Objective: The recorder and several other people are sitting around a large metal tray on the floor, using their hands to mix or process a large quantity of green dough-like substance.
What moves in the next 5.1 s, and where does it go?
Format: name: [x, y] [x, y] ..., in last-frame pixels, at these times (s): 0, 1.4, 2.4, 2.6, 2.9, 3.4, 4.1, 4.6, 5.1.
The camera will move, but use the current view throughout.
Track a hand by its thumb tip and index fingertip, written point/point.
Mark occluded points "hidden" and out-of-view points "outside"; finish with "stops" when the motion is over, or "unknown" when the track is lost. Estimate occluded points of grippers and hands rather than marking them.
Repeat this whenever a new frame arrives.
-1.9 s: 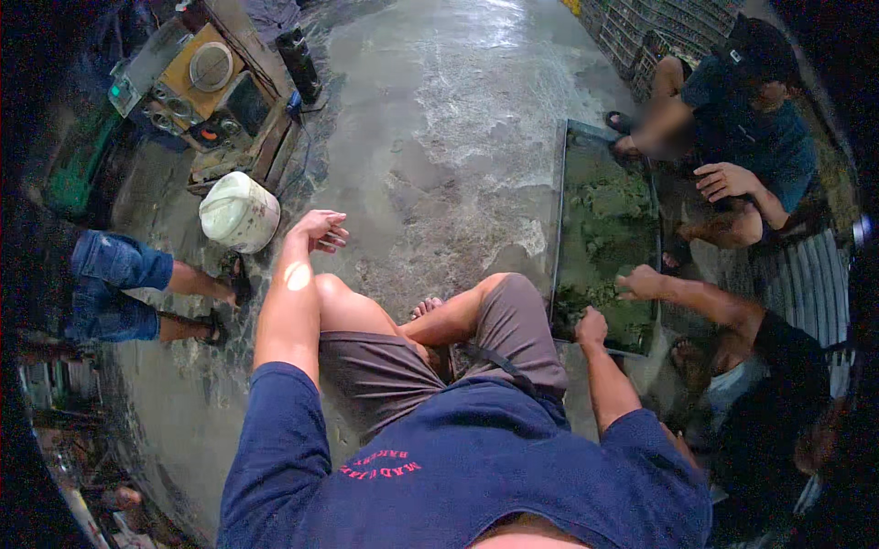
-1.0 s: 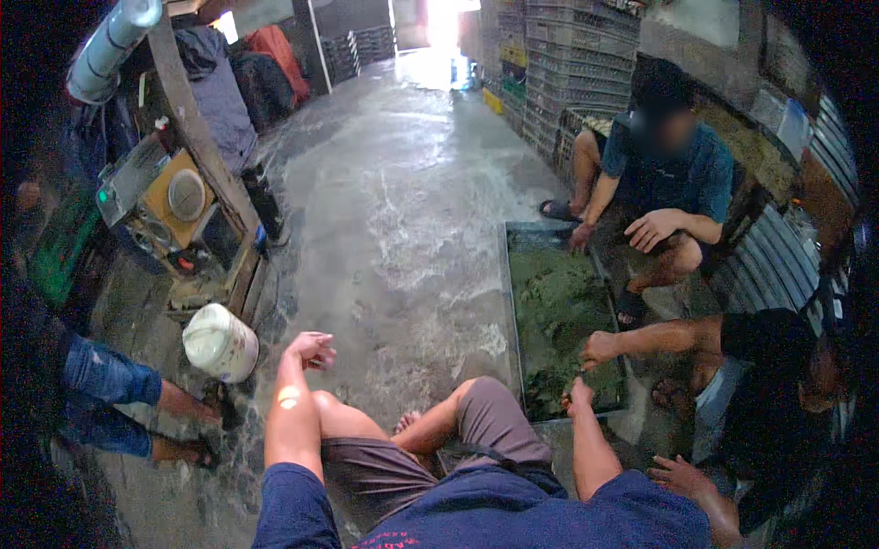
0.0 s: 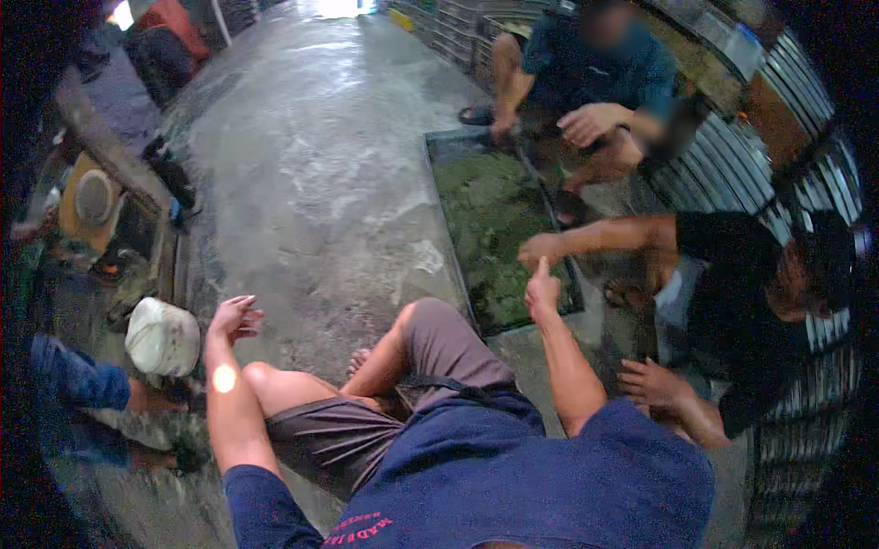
small green dough ball: hidden [527, 287] [522, 268] [529, 272] [526, 274] [518, 280] [507, 286] [490, 297] hidden
left hand: [249, 299]/[251, 299] [250, 304]/[253, 306] [248, 303]/[250, 303] [249, 297]/[253, 297] [248, 301]/[250, 302] [251, 303]/[252, 305] [249, 302]/[252, 306] [240, 319]/[243, 321] [234, 322]/[238, 325]
right hand: [539, 258]/[529, 282] [537, 264]/[525, 280] [529, 245]/[521, 268] [534, 250]/[524, 264] [539, 245]/[527, 269] [537, 251]/[528, 274] [515, 259]/[509, 273] [497, 280]/[492, 294] [486, 257]/[479, 269]

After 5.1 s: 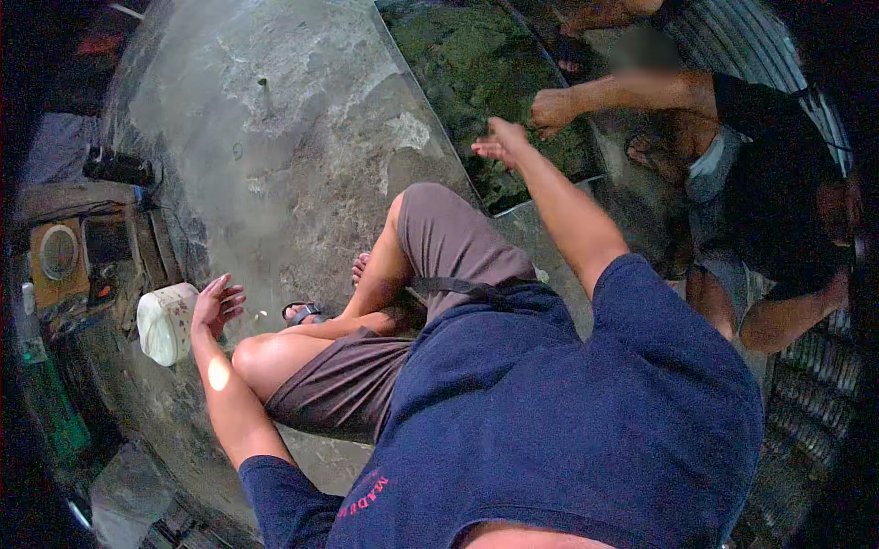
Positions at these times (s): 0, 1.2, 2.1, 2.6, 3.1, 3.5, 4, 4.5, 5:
left hand: [224, 276]/[230, 275] [228, 262]/[233, 261] [231, 257]/[235, 253] stops
right hand: [491, 120]/[485, 134] [513, 160]/[520, 157] [520, 138]/[520, 152] [509, 169]/[514, 173] [517, 134]/[516, 158] [511, 166]/[511, 175] [533, 130]/[530, 151] [518, 157]/[513, 165] [517, 157]/[522, 159]

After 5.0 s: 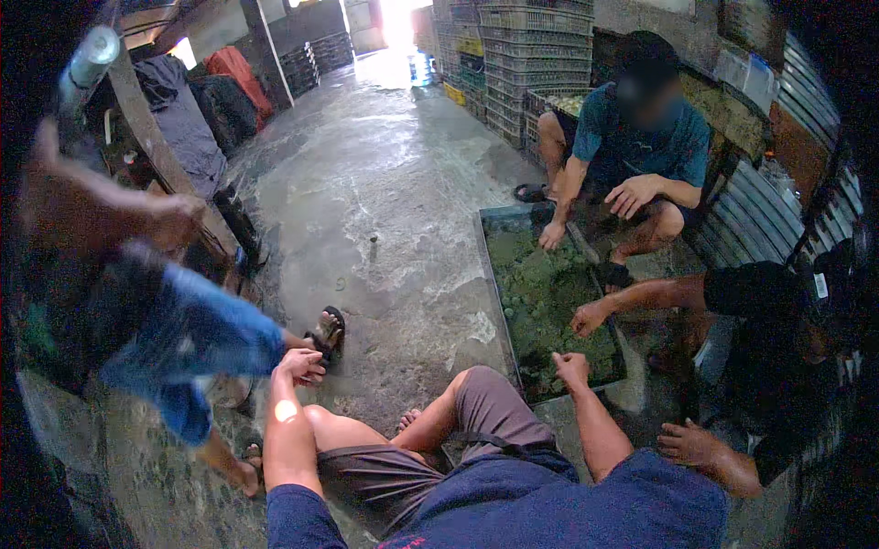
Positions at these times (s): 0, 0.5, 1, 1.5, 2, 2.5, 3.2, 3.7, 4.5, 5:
small green dough ball: hidden hidden hidden [567, 362] [565, 356] [566, 362] [579, 396] [550, 375] hidden hidden
left hand: [319, 356]/[321, 356] [318, 356]/[319, 359] [309, 366]/[311, 365] [317, 356]/[318, 358] [318, 354]/[318, 357] [319, 356]/[319, 359] [322, 354]/[319, 356] [316, 358]/[316, 360] [312, 360]/[310, 365] [346, 338]/[349, 336]
right hand: [556, 360]/[559, 363] [576, 329]/[567, 349] [550, 341]/[554, 345] [574, 335]/[570, 356] [571, 338]/[564, 350] [572, 341]/[565, 354] [586, 370]/[579, 386] [553, 359]/[548, 369] [525, 388]/[522, 372] [532, 387]/[530, 383]

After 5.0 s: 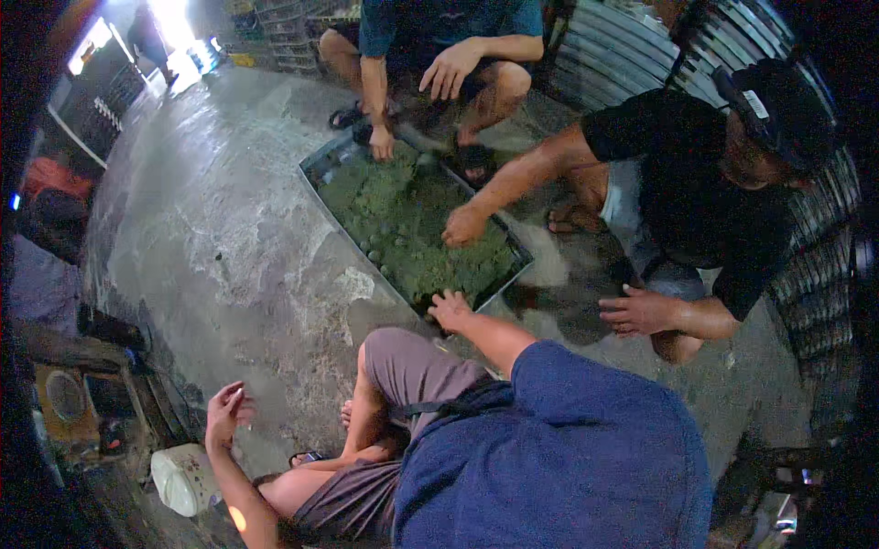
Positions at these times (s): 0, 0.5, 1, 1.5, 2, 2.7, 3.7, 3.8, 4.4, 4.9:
small green dough ball: hidden hidden [456, 290] [456, 289] [455, 288] hidden hidden hidden [443, 276] [451, 268]
left hand: [239, 391]/[242, 383] [235, 409]/[238, 405] [236, 402]/[239, 398] [234, 407]/[237, 404] [235, 405]/[239, 403] [235, 415]/[238, 413] [233, 408]/[237, 406] stops
right hand: [440, 315]/[436, 311] [441, 322]/[440, 315] [454, 278]/[453, 284] [449, 255]/[454, 278] [451, 277]/[451, 281] [452, 258]/[449, 284] [449, 269]/[448, 278] [447, 268]/[448, 279] [452, 254]/[452, 273] [455, 248]/[449, 261]

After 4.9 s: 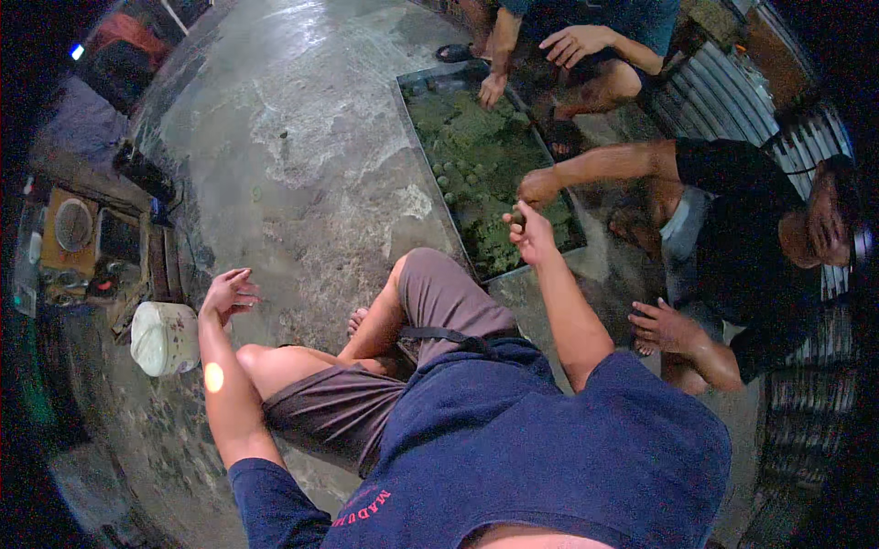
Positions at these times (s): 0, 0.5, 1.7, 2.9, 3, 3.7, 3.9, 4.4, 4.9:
small green dough ball: [518, 217] [509, 218] [504, 238] hidden hidden hidden hidden hidden hidden
left hand: [246, 271]/[251, 270] [247, 273]/[251, 271] [240, 281]/[245, 282] [239, 283]/[243, 285] [238, 285]/[241, 288] [241, 284]/[245, 285] stops
right hand: [528, 200]/[518, 210] [521, 196]/[512, 211] [509, 221]/[501, 233] [491, 275]/[503, 250] [490, 278]/[501, 251] [497, 264]/[501, 263] [487, 265]/[496, 259] [504, 235]/[505, 240] [505, 226]/[507, 231]

